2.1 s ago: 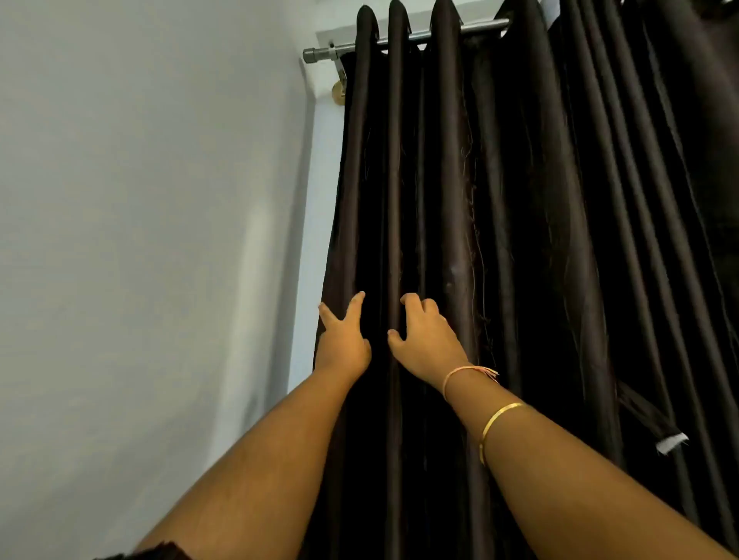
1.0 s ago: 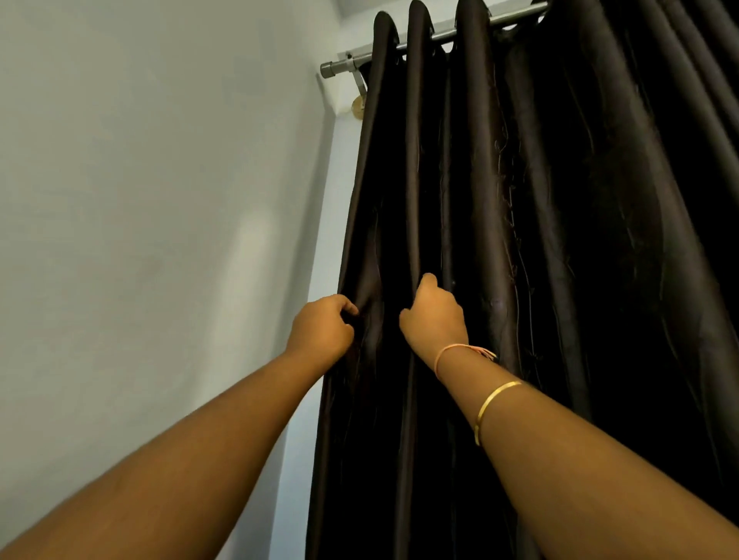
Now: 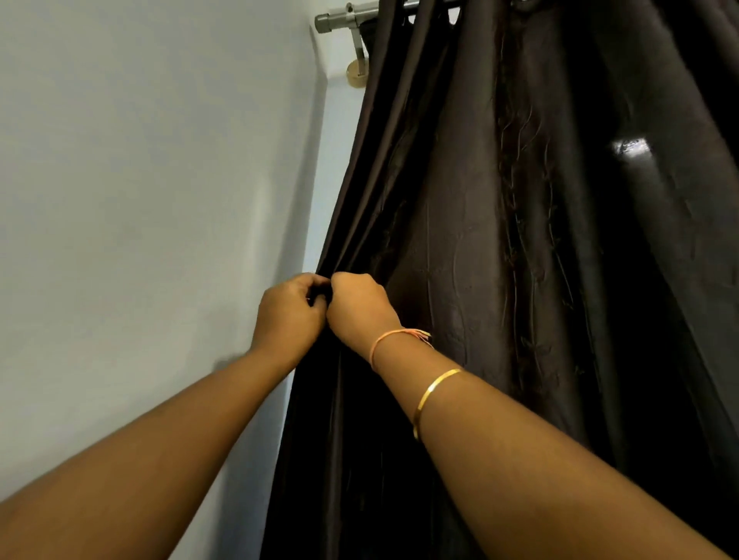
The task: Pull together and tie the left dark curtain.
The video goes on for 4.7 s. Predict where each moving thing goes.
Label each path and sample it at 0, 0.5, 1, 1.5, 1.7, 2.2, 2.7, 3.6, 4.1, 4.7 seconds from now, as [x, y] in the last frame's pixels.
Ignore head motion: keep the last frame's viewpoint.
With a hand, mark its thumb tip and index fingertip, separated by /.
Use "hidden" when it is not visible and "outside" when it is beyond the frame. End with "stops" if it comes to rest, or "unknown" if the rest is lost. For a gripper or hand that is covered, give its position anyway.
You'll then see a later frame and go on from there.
dark brown curtain: [473, 289] [526, 290] [542, 288] [548, 270] [530, 259] [471, 255] [515, 278] [516, 296] [487, 269] [420, 282]
left hand: [321, 290]/[330, 278] [399, 293]/[399, 295] [415, 277]/[417, 245] [420, 259]/[419, 261] [398, 251]/[401, 236] [352, 236]/[355, 232] [430, 262]/[424, 281] [422, 285]/[409, 261] [423, 276]/[419, 279] [378, 271]/[371, 270]
right hand: [336, 291]/[331, 286] [421, 317]/[417, 324] [545, 247]/[595, 198] [484, 241]/[488, 249] [435, 236]/[429, 226] [371, 238]/[373, 237] [436, 290]/[442, 285] [593, 273]/[610, 216] [518, 273]/[520, 281] [430, 275]/[427, 276]

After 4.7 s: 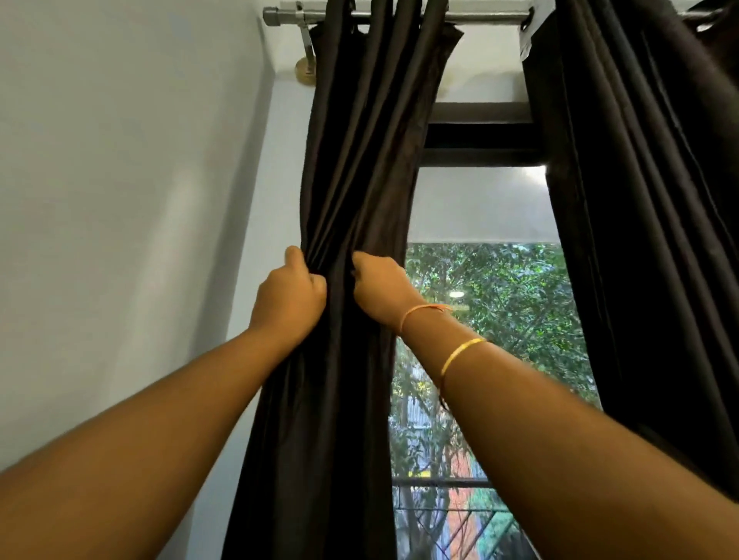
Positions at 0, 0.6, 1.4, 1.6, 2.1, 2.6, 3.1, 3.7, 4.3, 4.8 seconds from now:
dark brown curtain: [346, 283] [374, 320] [374, 397] [375, 410] [374, 444] [375, 489] [381, 506] [378, 499] [371, 496] [351, 494]
left hand: [307, 272]/[301, 271] [362, 317]/[350, 253] [387, 393]/[364, 360] [388, 425]/[363, 394] [389, 468]/[384, 432] outside/[385, 519] outside outside outside outside
right hand: [356, 277]/[354, 277] [375, 316]/[376, 313] [380, 388]/[371, 369] [381, 417]/[370, 404] [385, 450]/[387, 467] [365, 534]/[356, 515] [367, 536]/[366, 521] [364, 536]/[365, 520] [349, 545]/[352, 522] outside

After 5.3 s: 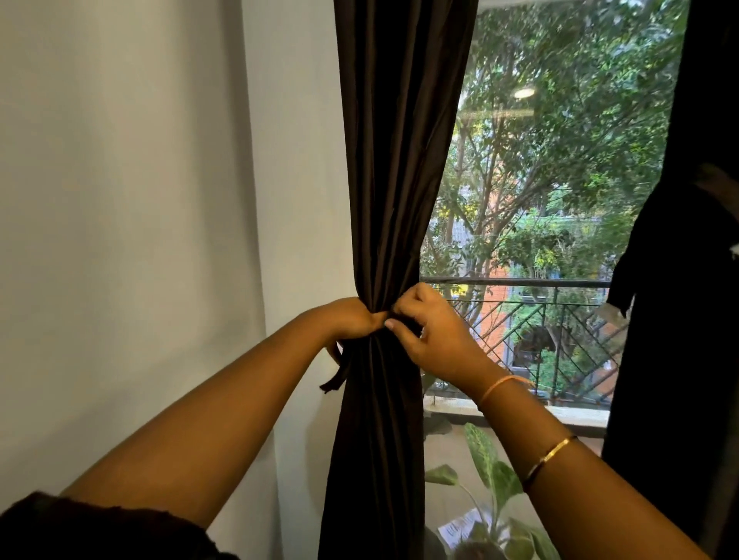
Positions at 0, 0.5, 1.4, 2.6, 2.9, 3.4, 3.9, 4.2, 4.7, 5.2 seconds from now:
dark brown curtain: [389, 260] [375, 256] [390, 267] [389, 260] [391, 256] [391, 258] [398, 257] [395, 252] [396, 245] [391, 243]
dark fabric curtain tie: [395, 315] [347, 327] [373, 348] [377, 310] [388, 299] [387, 298] [398, 295] [396, 294] [387, 283] [393, 283]
left hand: [398, 314]/[379, 321] [340, 331]/[336, 338] [376, 314]/[396, 327] [382, 305]/[374, 295] [389, 297]/[378, 291] [383, 287]/[378, 292] [394, 318]/[389, 305] [384, 304]/[388, 295] [380, 281]/[369, 277] [377, 291]/[372, 285]
right hand: [388, 320]/[395, 322] [354, 334]/[346, 321] [399, 362]/[395, 349] [384, 298]/[390, 306] [384, 287]/[392, 291] [394, 299]/[406, 298] [419, 292]/[397, 282] [409, 293]/[383, 284] [387, 276]/[365, 276] [386, 281]/[391, 292]

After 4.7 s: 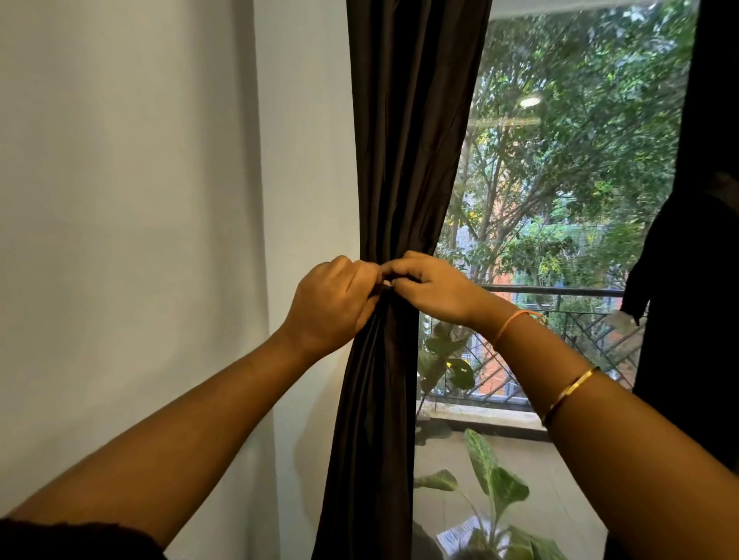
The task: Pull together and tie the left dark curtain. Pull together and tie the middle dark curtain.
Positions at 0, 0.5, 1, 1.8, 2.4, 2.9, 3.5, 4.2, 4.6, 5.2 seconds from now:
dark brown curtain: [396, 248] [392, 246] [404, 253] [409, 255] [397, 250] [408, 239] [528, 126] stops
dark brown curtain: [696, 266] [696, 266] [696, 266] [696, 266] [696, 266] [696, 266] outside outside outside outside
dark fabric curtain tie: [387, 284] [392, 285] [410, 307] [408, 314] [407, 312] [425, 296] [410, 309] stops
dark fabric tie with white tag: [718, 203] [718, 203] [718, 203] [718, 203] [718, 203] [718, 203] outside [548, 242] stops
left hand: [381, 283]/[371, 279] [378, 293]/[374, 287] [395, 319]/[384, 316] [397, 331]/[388, 325] [389, 323]/[377, 327] [415, 338]/[430, 321] [723, 208]/[722, 205] [717, 93]/[653, 126] [608, 110]/[615, 106] [592, 76]/[600, 67]
right hand: [388, 278]/[367, 278] [387, 283]/[392, 294] [425, 296]/[421, 301] [439, 306]/[450, 301] [444, 307]/[451, 306] [476, 298]/[482, 292] outside outside [719, 86]/outside outside

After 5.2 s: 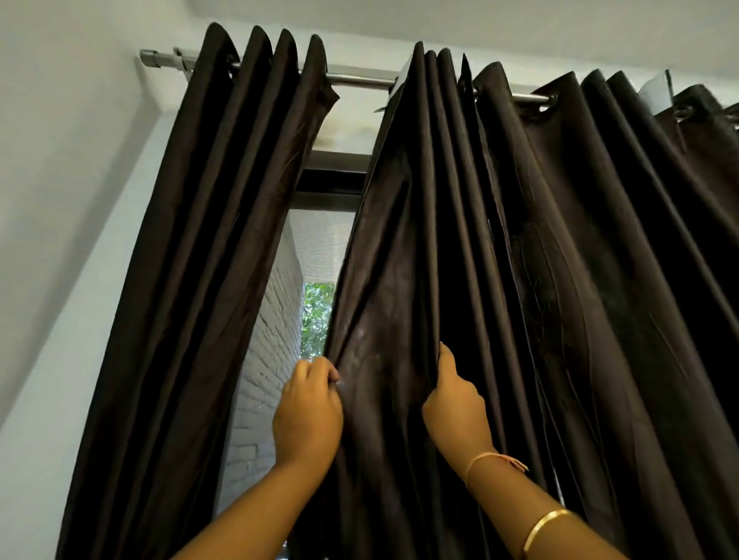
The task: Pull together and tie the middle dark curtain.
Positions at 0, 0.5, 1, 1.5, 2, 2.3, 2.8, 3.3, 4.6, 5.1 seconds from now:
dark brown curtain: [421, 312] [378, 313] [309, 350] [378, 410] [375, 473] [386, 491] [391, 512] [390, 546] [433, 533] [433, 445]
dark fabric tie with white tag: outside outside outside outside [290, 529] [301, 526] [284, 511] [272, 516] [293, 503] outside
left hand: [329, 383]/[332, 378] [230, 362]/[247, 321] [237, 400]/[258, 362] [323, 438]/[329, 402] [317, 518]/[306, 471] [301, 535]/[317, 492] [278, 540]/[268, 473] [318, 538]/[310, 555] [337, 489]/[321, 527] [354, 479]/[343, 470]
right hand: [436, 393]/[444, 338] [270, 354]/[275, 306] [321, 401]/[318, 344] [374, 444]/[364, 422] [342, 536]/[351, 468] outside/[327, 489] outside/[307, 537] outside/[300, 531] [393, 471]/[389, 448] [407, 460]/[412, 433]

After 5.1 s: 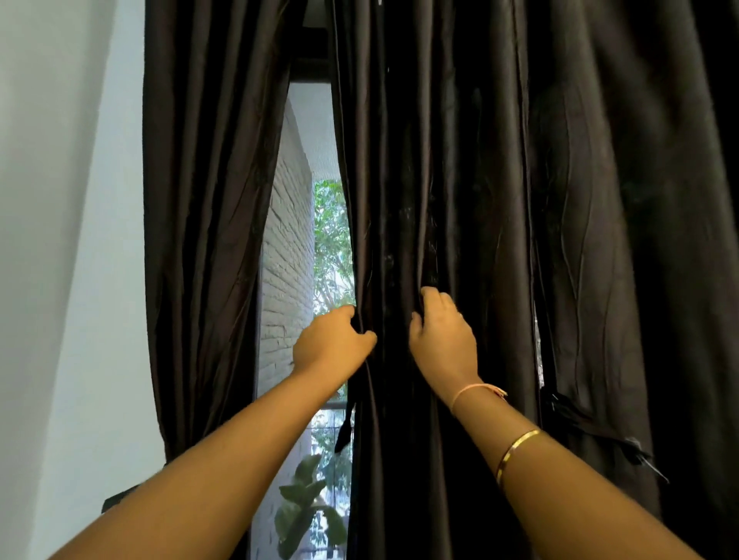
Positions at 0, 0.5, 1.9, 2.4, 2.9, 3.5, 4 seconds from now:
dark brown curtain: [439, 277] [442, 266] [463, 215] [452, 212] [414, 211] [452, 232] [462, 252]
dark fabric tie with white tag: [346, 410] [372, 366] stops
left hand: [370, 325]/[361, 320] [358, 277]/[351, 254] [399, 265]/[412, 214] [402, 243]/[401, 229] [304, 232]/[314, 202] [374, 247]/[376, 211] [383, 269]/[376, 278]
right hand: [416, 311]/[421, 291] [381, 295]/[378, 282] [495, 247]/[510, 203] [490, 235]/[494, 237] [335, 229]/[326, 215] [386, 252]/[388, 249] [389, 302]/[402, 295]

